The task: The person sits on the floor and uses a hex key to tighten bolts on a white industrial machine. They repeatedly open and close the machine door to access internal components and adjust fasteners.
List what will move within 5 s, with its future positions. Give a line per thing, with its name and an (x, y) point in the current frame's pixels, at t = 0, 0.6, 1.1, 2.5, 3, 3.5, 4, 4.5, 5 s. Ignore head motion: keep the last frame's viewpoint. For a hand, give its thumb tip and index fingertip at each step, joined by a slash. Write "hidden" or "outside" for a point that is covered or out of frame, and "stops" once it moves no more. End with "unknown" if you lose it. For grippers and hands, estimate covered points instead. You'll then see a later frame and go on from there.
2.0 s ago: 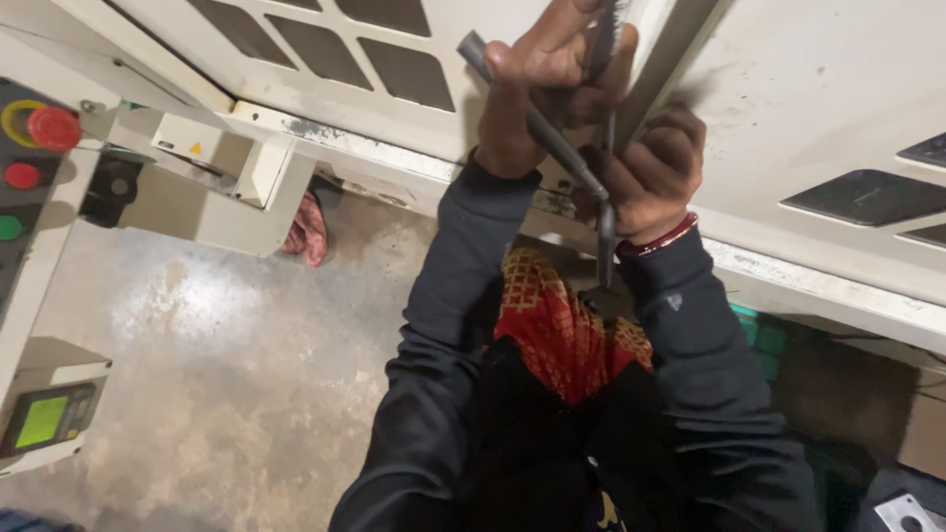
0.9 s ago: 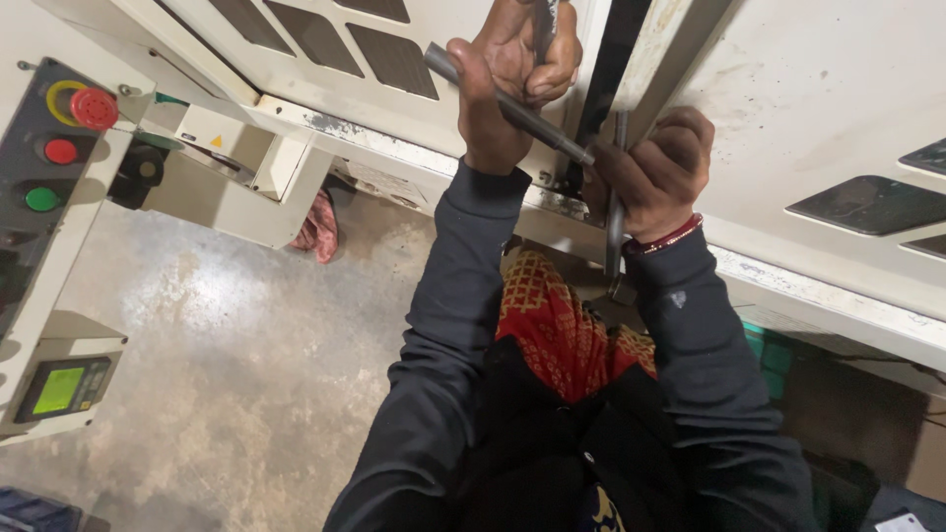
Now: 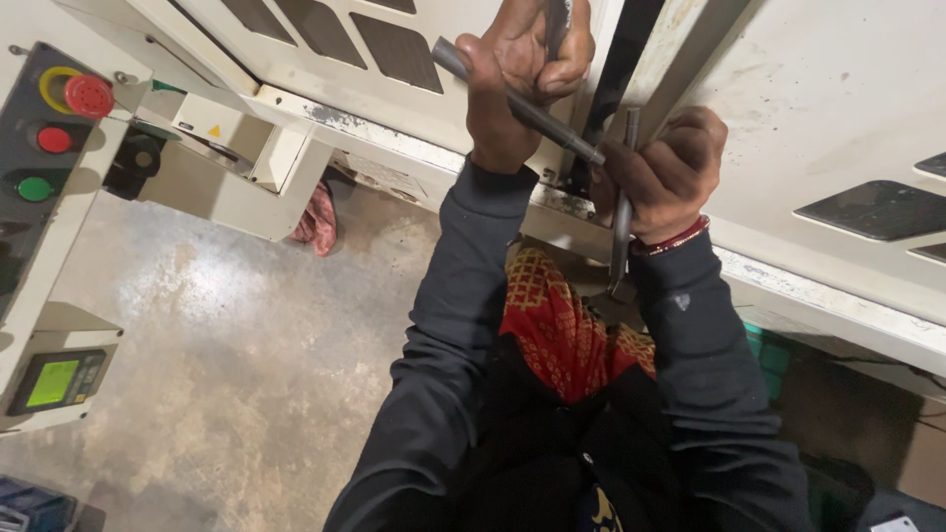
dark steel rod with stepped tip: (519, 105) (520, 103) (516, 105) (514, 107) (514, 105) (514, 106) (501, 110) stops
left hand: (451, 57)/(582, 26) (453, 53)/(586, 19) (450, 53)/(573, 35) (447, 60)/outside (446, 60)/outside (444, 58)/outside (429, 54)/outside (433, 67)/outside (441, 73)/outside
right hand: (603, 158)/(602, 146) (605, 160)/(604, 146) (600, 157)/(602, 145) (596, 162)/(602, 148) (595, 160)/(601, 148) (599, 161)/(601, 150) (586, 165)/(593, 146) (575, 177)/(590, 158) (593, 169)/(594, 155)

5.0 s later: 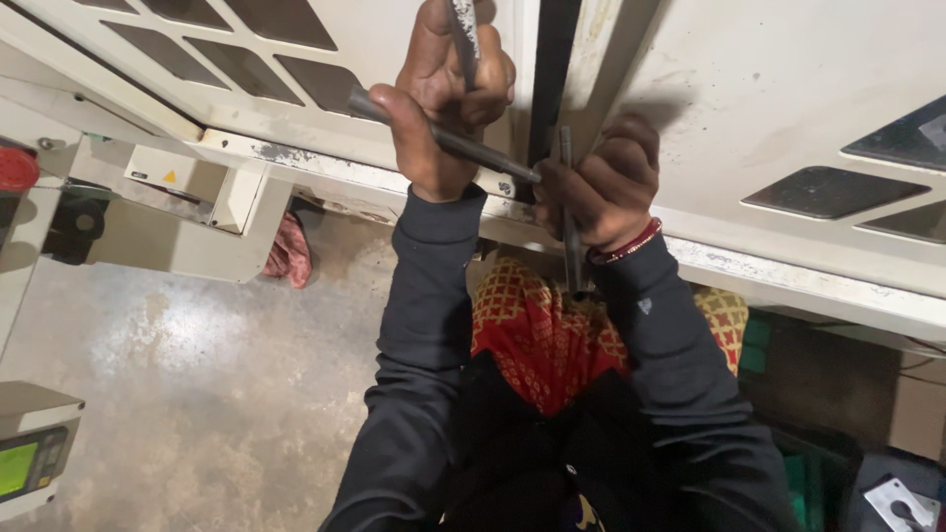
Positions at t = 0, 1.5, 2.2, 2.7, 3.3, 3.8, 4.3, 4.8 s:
left hand: (370, 105)/outside (376, 113)/outside (380, 114)/outside (383, 115)/outside (390, 111)/(503, 9) (390, 111)/(505, 5) (390, 113)/(509, 30) (392, 110)/(519, 48)

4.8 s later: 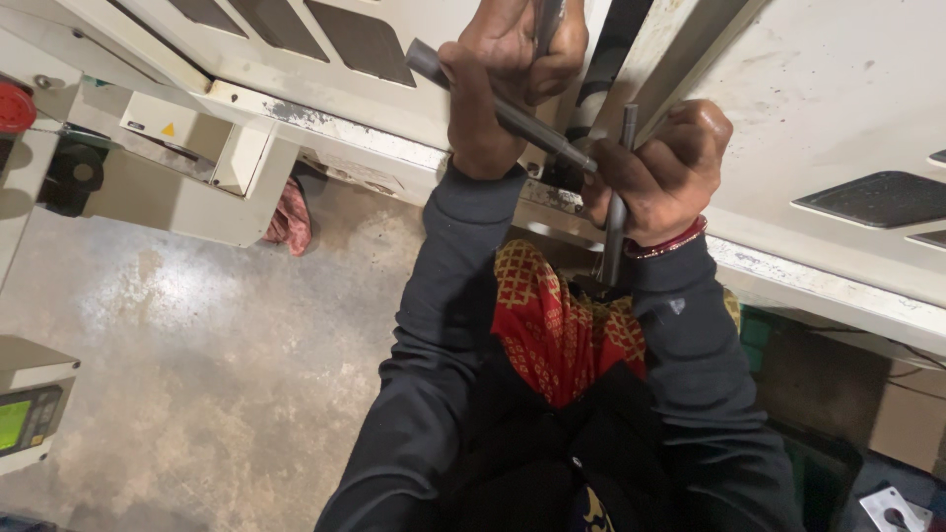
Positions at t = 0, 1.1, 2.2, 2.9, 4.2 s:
left hand: (435, 73)/(576, 14) (436, 77)/outside (440, 72)/(574, 28) (441, 71)/(580, 10) (444, 68)/outside

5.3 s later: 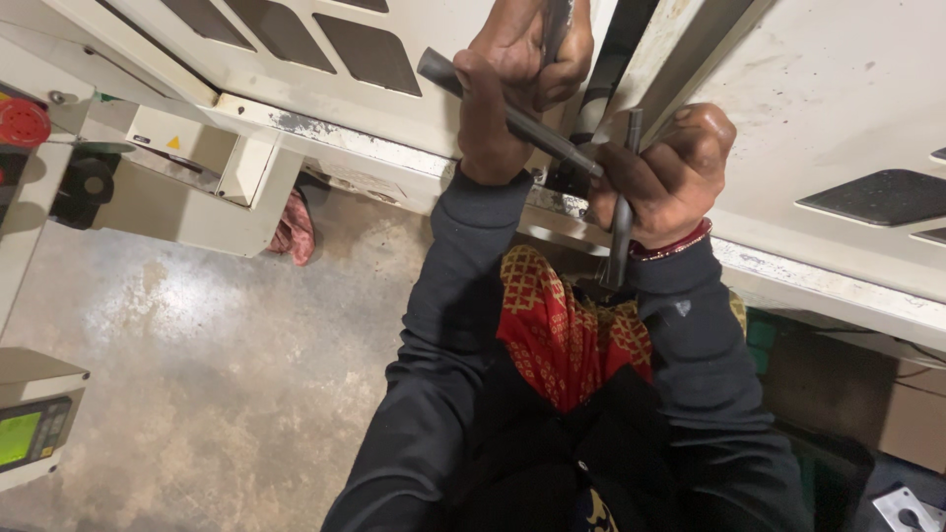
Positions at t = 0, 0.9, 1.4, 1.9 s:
left hand: (450, 78)/outside (452, 73)/outside (466, 68)/outside (466, 70)/(593, 3)
right hand: (591, 181)/(603, 158) (583, 163)/(605, 134) (587, 158)/(604, 131) (588, 158)/(604, 134)

